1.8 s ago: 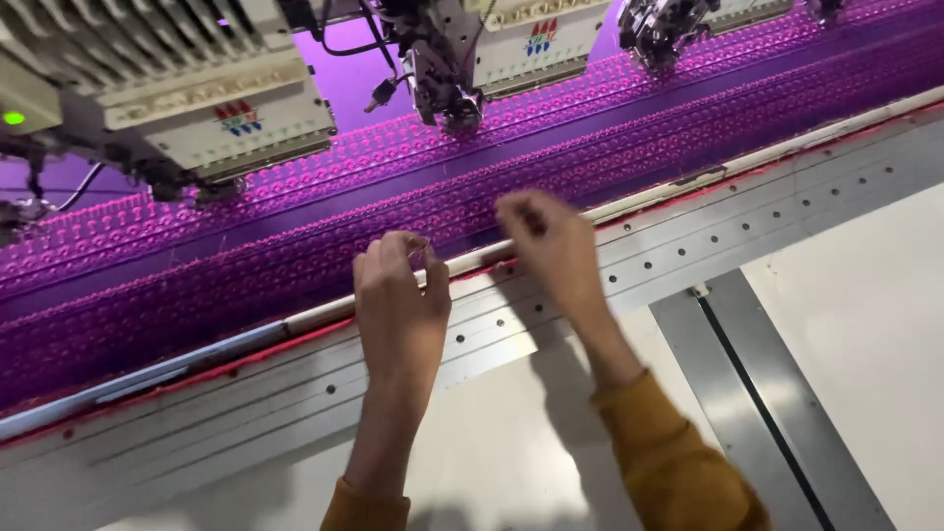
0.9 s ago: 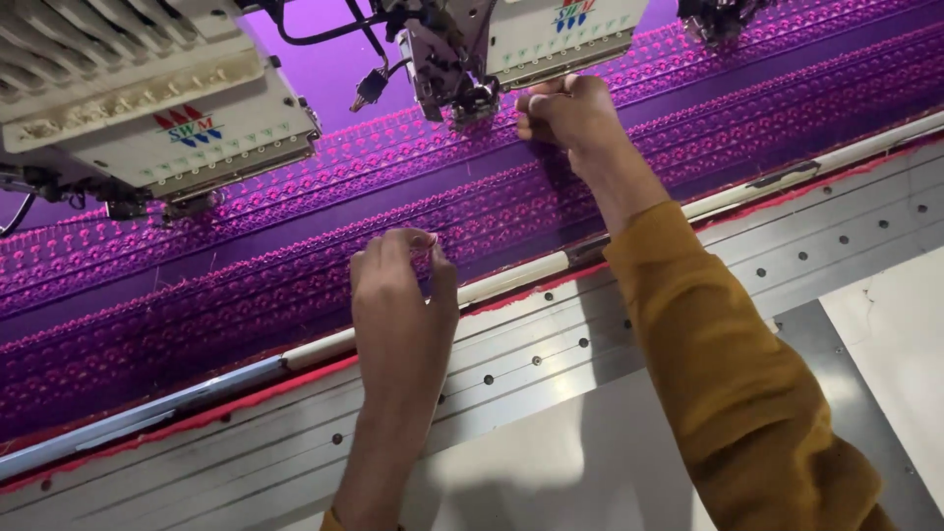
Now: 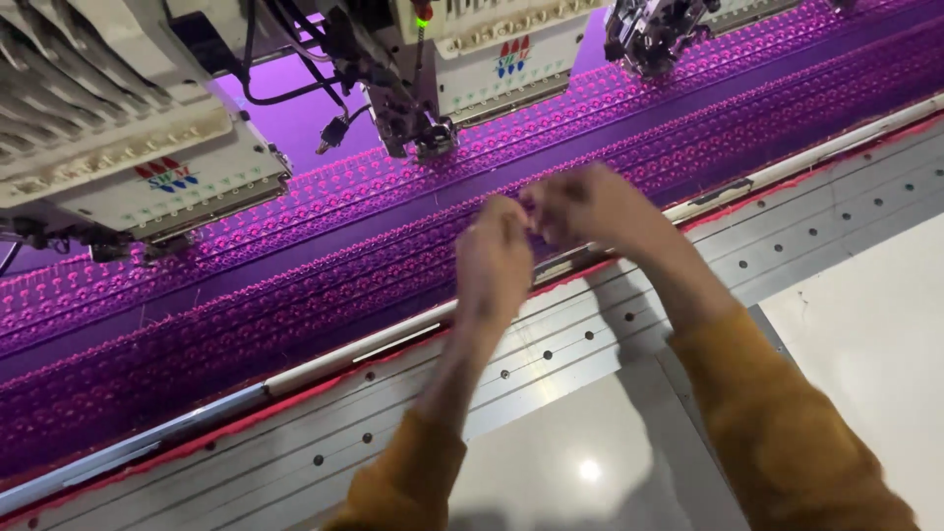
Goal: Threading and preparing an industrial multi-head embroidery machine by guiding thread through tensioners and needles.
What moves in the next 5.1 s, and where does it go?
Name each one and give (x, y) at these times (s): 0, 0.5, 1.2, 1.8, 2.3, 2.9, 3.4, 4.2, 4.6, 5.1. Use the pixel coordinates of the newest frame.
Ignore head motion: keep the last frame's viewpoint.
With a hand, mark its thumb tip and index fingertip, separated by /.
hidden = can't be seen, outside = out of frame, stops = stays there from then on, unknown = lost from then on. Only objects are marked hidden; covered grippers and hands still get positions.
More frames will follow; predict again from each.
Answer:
tangle of pink thread scraps: (524, 211) (511, 247) (316, 333) (74, 467) (58, 482) (38, 498) (219, 316) (234, 344) (188, 394) (189, 380)
left hand: (511, 218)/(526, 223) (496, 265)/(517, 258) (274, 335)/(294, 316) (34, 495)/(48, 474) (13, 516)/(35, 483) outside/(21, 491) (201, 329)/(222, 312) (233, 371)/(238, 378) (168, 413)/(177, 426) (172, 399)/(178, 400)
right hand: (531, 199)/(534, 226) (499, 81)/(472, 108) (313, 352)/(309, 347) (261, 236)/(266, 226) (280, 207)/(292, 194) (248, 238)/(257, 235) (255, 344)/(265, 343) (206, 266)/(207, 270) (194, 236)/(191, 239) (195, 223)/(190, 228)

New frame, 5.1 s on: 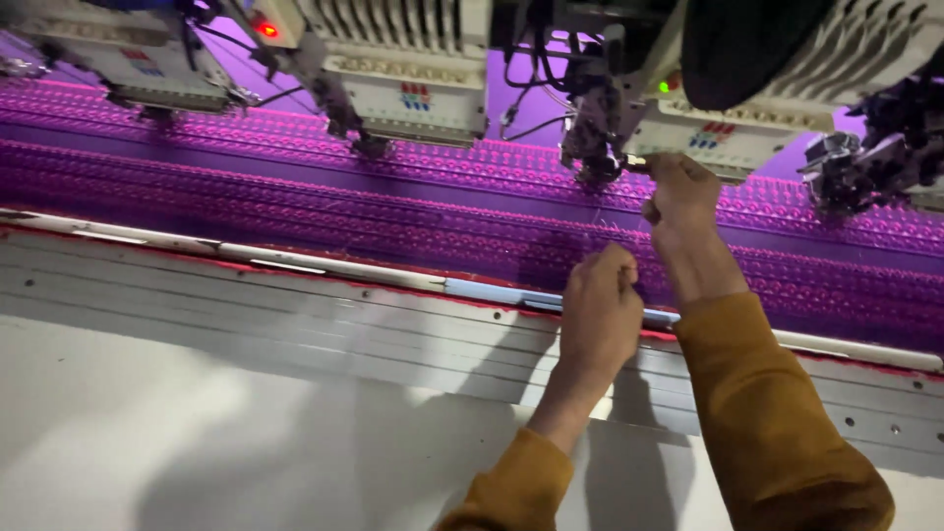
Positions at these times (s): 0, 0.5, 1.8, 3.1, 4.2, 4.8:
tangle of pink thread scraps: (628, 271) (563, 285) hidden (302, 335) stops
left hand: (623, 278)/(631, 281) (550, 307)/(565, 296) (297, 341)/(300, 348) (389, 199)/(401, 205) (367, 126)/(371, 145) (397, 137)/(405, 147)
right hand: (651, 162)/(643, 163) (565, 291)/(547, 341) (365, 118)/(378, 106) (368, 225)/(361, 148) (383, 105)/(385, 99) (387, 102)/(389, 99)

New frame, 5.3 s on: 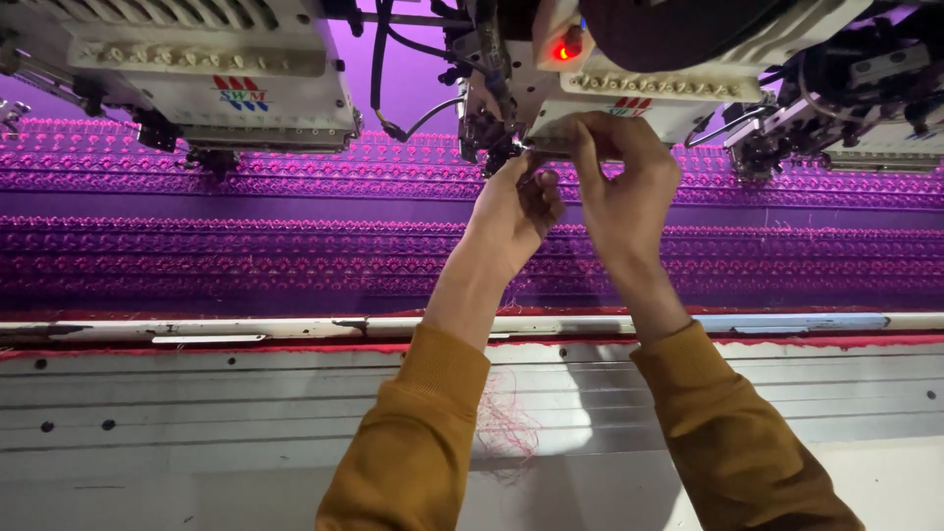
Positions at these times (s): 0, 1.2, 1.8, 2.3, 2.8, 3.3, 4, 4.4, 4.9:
left hand: (526, 154)/(540, 162) (517, 163)/(529, 170) (524, 182)/(525, 183) (517, 175)/(522, 169) (515, 177)/(520, 172) (514, 178)/(519, 174) (512, 178)/(518, 173) (518, 175)/(524, 161) (520, 177)/(525, 160)
right hand: (574, 125)/(572, 119) (553, 146)/(557, 135) (536, 192)/(540, 192) (545, 169)/(539, 183) (545, 173)/(539, 179) (544, 169)/(538, 181) (543, 169)/(537, 181) (543, 164)/(536, 175) (543, 165)/(541, 173)

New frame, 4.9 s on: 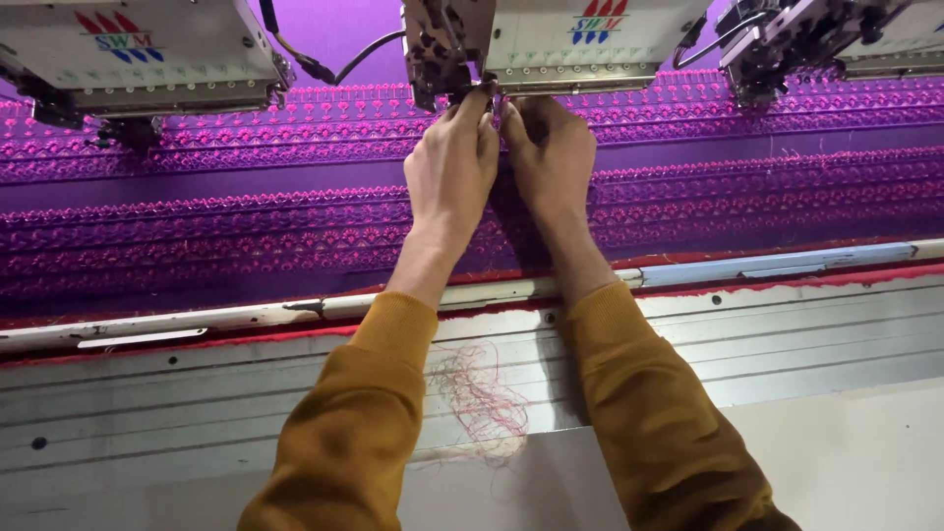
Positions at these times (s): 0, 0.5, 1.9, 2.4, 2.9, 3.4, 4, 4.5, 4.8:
left hand: (482, 123)/(486, 102) (484, 125)/(486, 104) (479, 124)/(483, 101) (482, 120)/(482, 98) (477, 115)/(477, 113) (480, 119)/(478, 117) (479, 113)/(476, 119) (465, 107)/(475, 108) (462, 105)/(473, 110)
right hand: (506, 107)/(508, 117) (504, 107)/(507, 120) (503, 111)/(505, 114) (505, 109)/(508, 112) (504, 124)/(501, 127) (501, 138)/(495, 133) (495, 132)/(490, 128) (503, 119)/(500, 121) (503, 117)/(501, 122)

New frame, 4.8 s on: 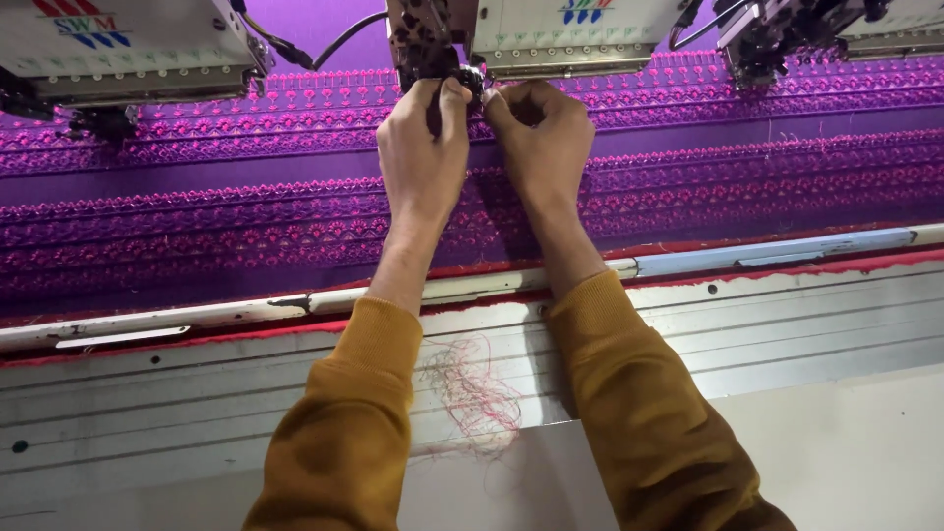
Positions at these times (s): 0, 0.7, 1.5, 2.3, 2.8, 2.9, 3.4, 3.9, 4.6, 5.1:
left hand: (450, 86)/(462, 91) (454, 83)/(463, 93) (458, 85)/(465, 93) (472, 105)/(473, 89) (471, 112)/(470, 86) (474, 110)/(473, 86) (471, 115)/(477, 81) (472, 111)/(472, 84) (468, 94)/(475, 85) (483, 80)/(474, 94)

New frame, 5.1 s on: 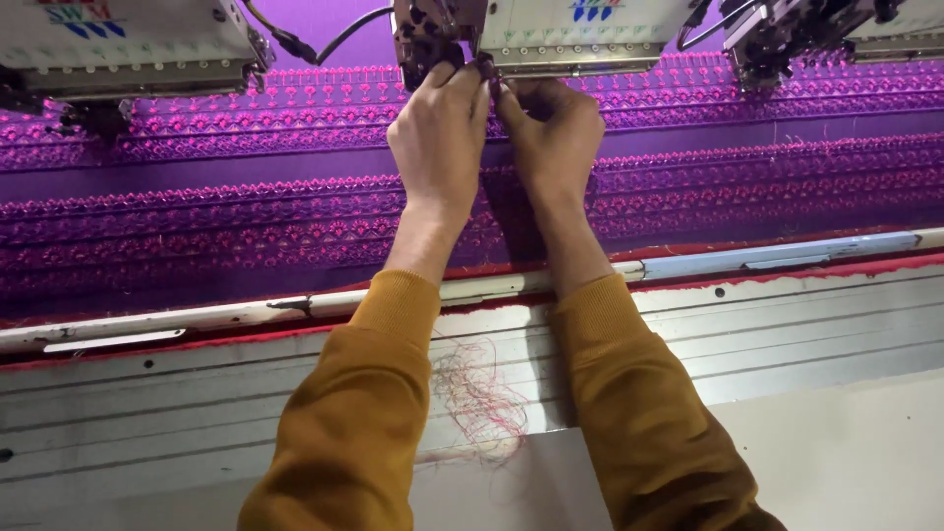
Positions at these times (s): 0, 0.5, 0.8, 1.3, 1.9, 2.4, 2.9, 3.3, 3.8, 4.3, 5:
left hand: (486, 83)/(477, 97) (486, 91)/(480, 95) (485, 92)/(479, 101) (486, 106)/(480, 100) (491, 106)/(484, 102) (478, 108)/(475, 104) (480, 116)/(476, 111) (480, 120)/(476, 115) (467, 95)/(472, 102) stops
right hand: (501, 91)/(504, 91) (499, 93)/(502, 96) (497, 91)/(501, 98) (497, 93)/(500, 101) (492, 121)/(498, 116) (488, 135)/(501, 110) (484, 137)/(494, 99) (492, 121)/(488, 120) (499, 105)/(506, 115) (510, 97)/(504, 112) (506, 95)/(504, 114)

